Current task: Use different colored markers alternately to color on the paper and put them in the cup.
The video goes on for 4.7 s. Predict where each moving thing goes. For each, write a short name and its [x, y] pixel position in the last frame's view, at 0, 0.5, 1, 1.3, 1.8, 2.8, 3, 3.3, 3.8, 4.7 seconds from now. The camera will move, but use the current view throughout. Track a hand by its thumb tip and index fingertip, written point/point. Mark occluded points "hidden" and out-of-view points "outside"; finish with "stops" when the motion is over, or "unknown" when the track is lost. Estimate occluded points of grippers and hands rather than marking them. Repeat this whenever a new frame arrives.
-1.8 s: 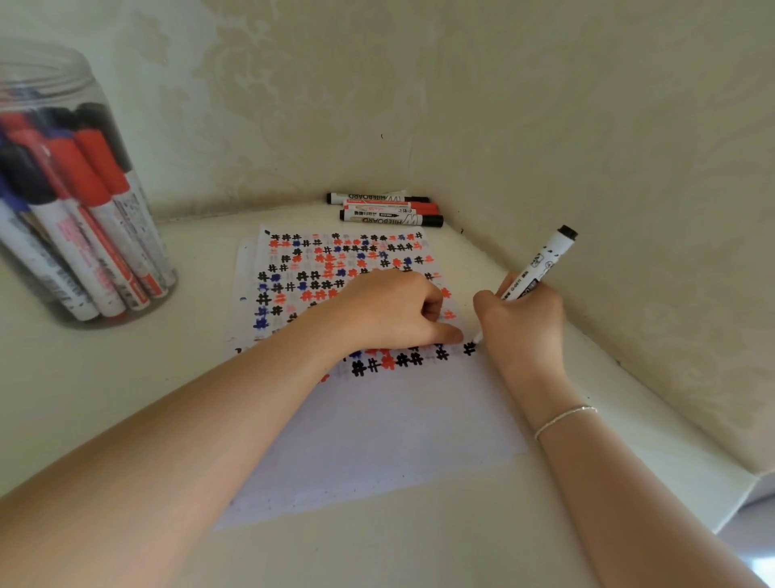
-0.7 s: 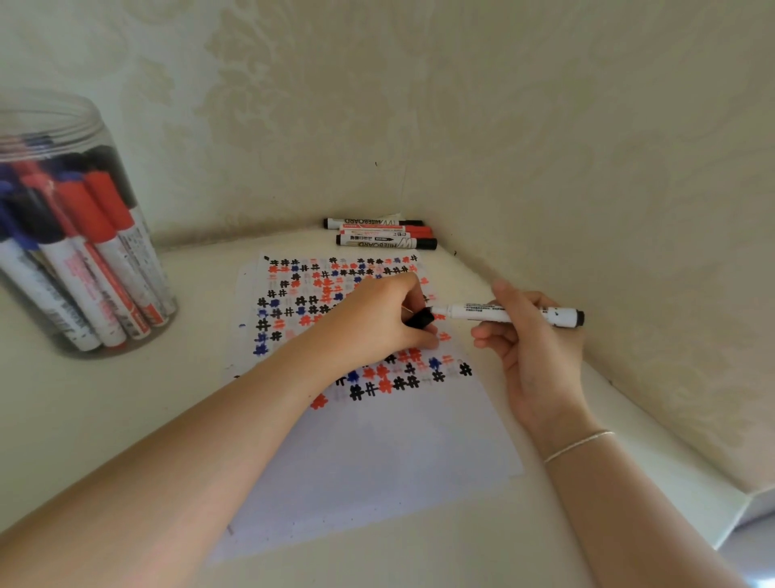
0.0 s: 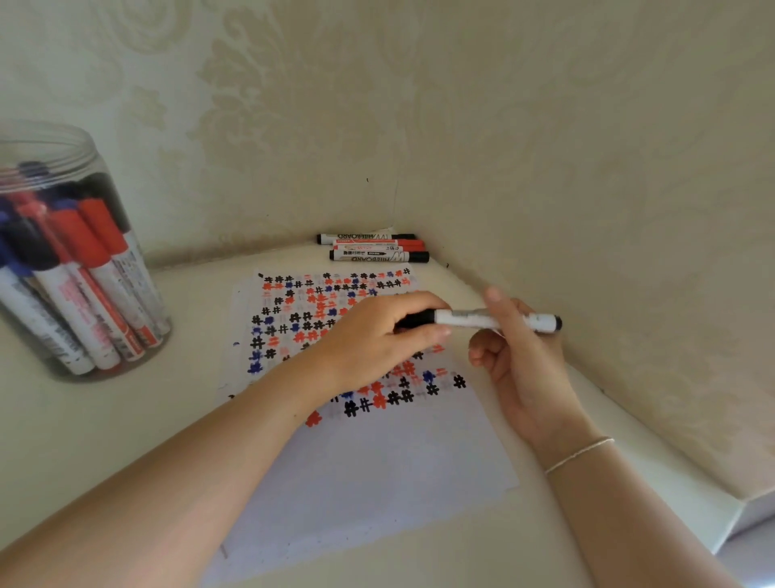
white marker with black ends: [484, 319] [463, 318] [441, 337] [434, 301] outside outside [6, 148] [46, 180] hidden hidden
black whiteboard marker: [379, 256] [379, 256] [379, 256] [379, 256] [379, 256] [379, 256] [379, 256] [379, 256] [379, 256] [342, 244]
black marker cap: [417, 319] [389, 309] [379, 318] [373, 281] outside outside outside hidden hidden hidden
left hand: [447, 326]/[456, 321] [439, 286]/[412, 341] [410, 300]/[387, 352] [414, 254]/[410, 277] outside outside [20, 94]/[38, 90] [37, 155]/[23, 136] outside [322, 279]/[320, 271]
right hand: [496, 283]/[494, 314] [537, 320]/[520, 306] [477, 297]/[510, 357] [489, 274]/[506, 332] outside/[91, 70] [86, 174]/[38, 196] [85, 172]/[24, 189] [85, 157]/[44, 165] [236, 106]/[227, 88] [355, 244]/[347, 237]

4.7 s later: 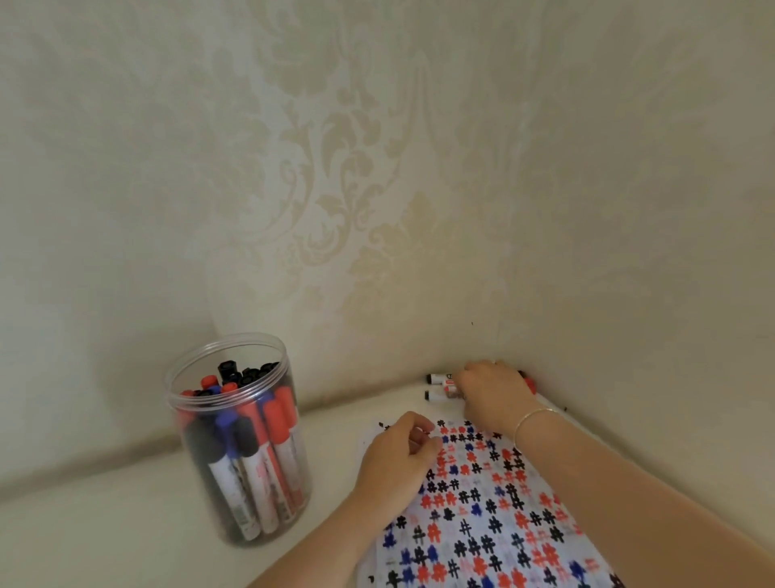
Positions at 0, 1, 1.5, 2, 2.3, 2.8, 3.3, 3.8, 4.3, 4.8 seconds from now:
black whiteboard marker: [458, 394] [491, 343] [552, 420] [485, 531] [464, 552] [473, 558] [459, 563] [458, 557] [451, 558] [467, 562]
black marker cap: hidden hidden [426, 439] [375, 538] [389, 556] [401, 579] [401, 574] [404, 575] [405, 573] [387, 522]
left hand: [443, 433]/[440, 423] [472, 375]/[487, 392] [491, 497]/[471, 476] outside outside outside outside outside outside [368, 559]/[377, 570]
right hand: [468, 389]/[458, 381] [439, 346]/[447, 375] [489, 400]/[491, 433] [410, 522]/[432, 538] [424, 566]/[428, 576] [418, 578]/outside outside [410, 586]/outside [414, 581]/outside [446, 513]/[445, 546]

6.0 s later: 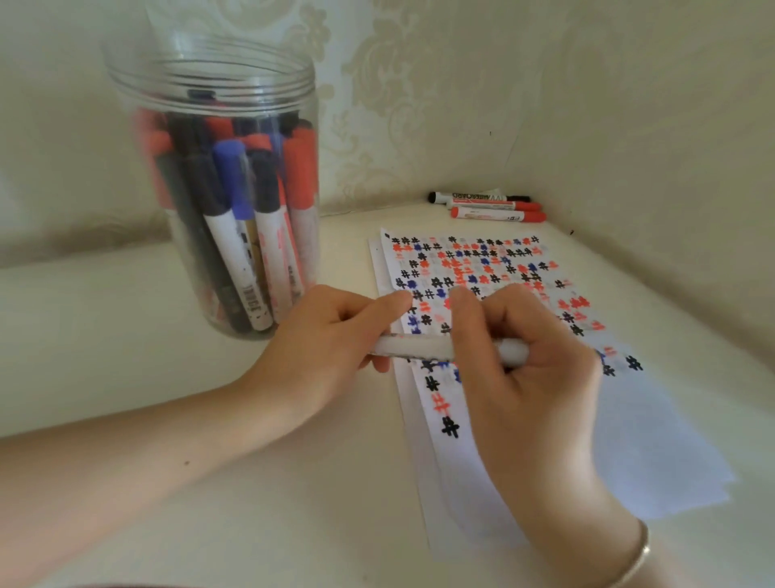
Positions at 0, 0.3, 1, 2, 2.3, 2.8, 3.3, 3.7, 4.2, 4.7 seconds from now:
black whiteboard marker: [430, 348] [429, 338] outside outside outside [236, 85] [233, 109] [233, 99] stops
white marker with red ends: [496, 215] [496, 215] [496, 215] [496, 215] [496, 215] [496, 215] [496, 215] [477, 214] [469, 216] [501, 147]
black marker cap: hidden hidden outside outside outside [235, 37] [232, 103] [233, 97] stops
red marker cap: [534, 217] [534, 217] [534, 217] [534, 217] [534, 217] [534, 217] [534, 217] [522, 213] [503, 207] [477, 198]
left hand: [407, 290]/[385, 368] [404, 302]/[395, 356] outside outside outside [240, 25]/outside [217, 47]/[204, 47] [549, 82]/[551, 65] [459, 237]/[449, 229] [517, 221]/[454, 169]
right hand: [457, 289]/[485, 357] [475, 307]/[494, 352] [289, 35]/[241, 23] [282, 94]/[245, 116] [292, 101]/[226, 100] [292, 88]/[248, 104] [272, 63]/[234, 85] [500, 210]/[480, 197] [501, 209]/[482, 196] [492, 114]/[522, 110]

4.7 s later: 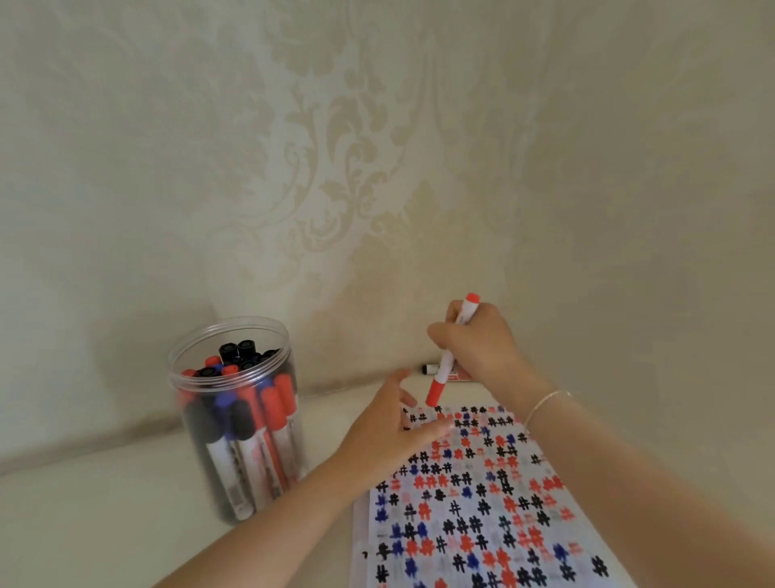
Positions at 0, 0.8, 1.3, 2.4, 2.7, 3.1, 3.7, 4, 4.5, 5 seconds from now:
white marker with red ends: [453, 349] [413, 387] [451, 514] [477, 526] [477, 519] [478, 515] [481, 522] [471, 519] [506, 519] [442, 532]
red marker cap: [435, 393] hidden hidden [370, 541] [369, 540] [369, 538] [367, 540] [365, 541] [366, 530] [366, 533]
left hand: [464, 418]/[422, 363] [400, 401]/[408, 440] [431, 553]/[417, 583] [399, 553]/[372, 538] [402, 552]/[369, 545] [401, 551]/[363, 546] [399, 554]/[360, 548] [395, 555]/[359, 551] [402, 556]/[362, 546] [403, 555]/[365, 547]
right hand: [436, 331]/[453, 333] [368, 369]/[381, 405] [389, 496]/[408, 531] [418, 547]/[430, 575] [418, 545]/[433, 572] [419, 546]/[440, 569] [419, 546]/[429, 572] [419, 552]/[439, 569] [471, 482]/[458, 501] [408, 512]/[414, 523]

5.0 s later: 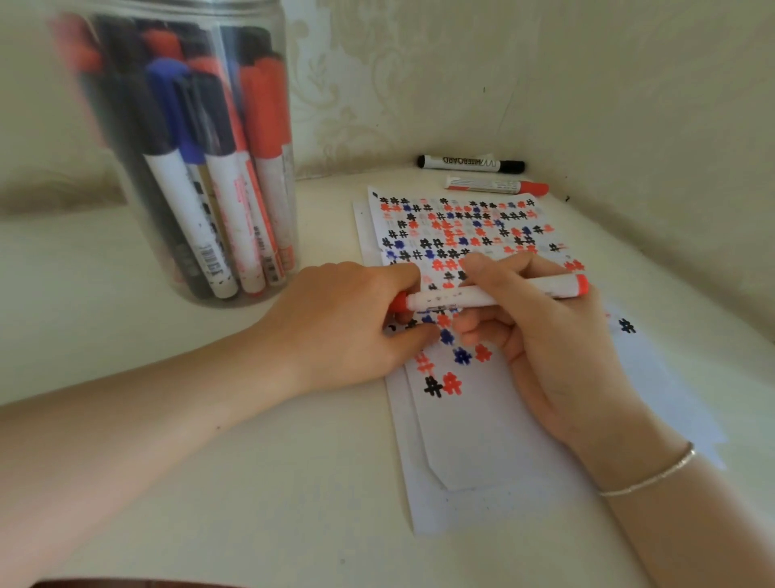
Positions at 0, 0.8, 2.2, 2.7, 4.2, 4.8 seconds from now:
white marker with red ends: [496, 293] [451, 301] outside outside hidden hidden
red-striped white marker: [496, 186] [496, 186] [496, 186] [496, 186] [491, 117] [616, 32]
red marker cap: [398, 303] hidden outside outside hidden hidden
red marker cap: [534, 189] [534, 189] [534, 189] [534, 189] hidden [468, 142]
left hand: [444, 322]/[397, 317] [429, 252]/[371, 332] outside outside [481, 213]/[468, 191] [602, 72]/[609, 111]
right hand: [471, 265]/[464, 286] [491, 259]/[485, 313] outside/[268, 21] outside/[272, 16] [487, 128]/[502, 117] [550, 4]/[555, 58]

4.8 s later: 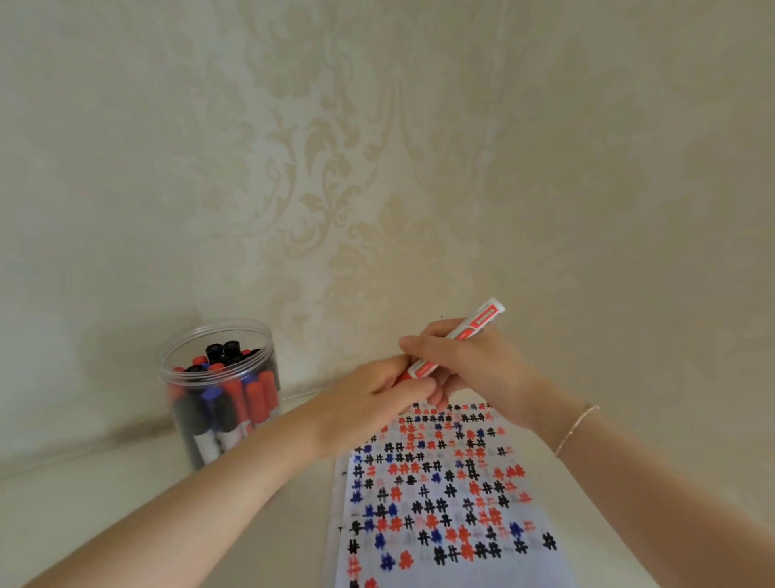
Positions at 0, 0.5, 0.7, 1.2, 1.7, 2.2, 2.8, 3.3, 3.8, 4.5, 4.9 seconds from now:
red-striped white marker: [451, 342] [444, 353] [482, 339] [513, 432] [451, 485] [473, 498] [461, 497] [458, 501] [460, 501] [490, 499] [465, 490]
red marker cap: [404, 378] [387, 386] [378, 394] [377, 450] [377, 494] [382, 503] [373, 501] [373, 502] [374, 503] [375, 487] [378, 473]
left hand: [434, 374]/[445, 392] [436, 384]/[420, 428] [440, 424]/[402, 417] [389, 462]/[385, 481] [399, 538]/[395, 511] [393, 545]/[397, 510] [393, 545]/[392, 512] [394, 545]/[393, 513] [392, 544]/[393, 513] [393, 542]/[386, 496] [375, 494]/[389, 478]
right hand: [399, 345]/[409, 367] [397, 353]/[390, 387] [437, 330]/[427, 362] [432, 425]/[442, 424] [408, 491]/[414, 512] [419, 521]/[443, 540] [419, 521]/[430, 542] [413, 524]/[427, 552] [412, 529]/[431, 551] [428, 468]/[446, 498] [450, 461]/[450, 483]

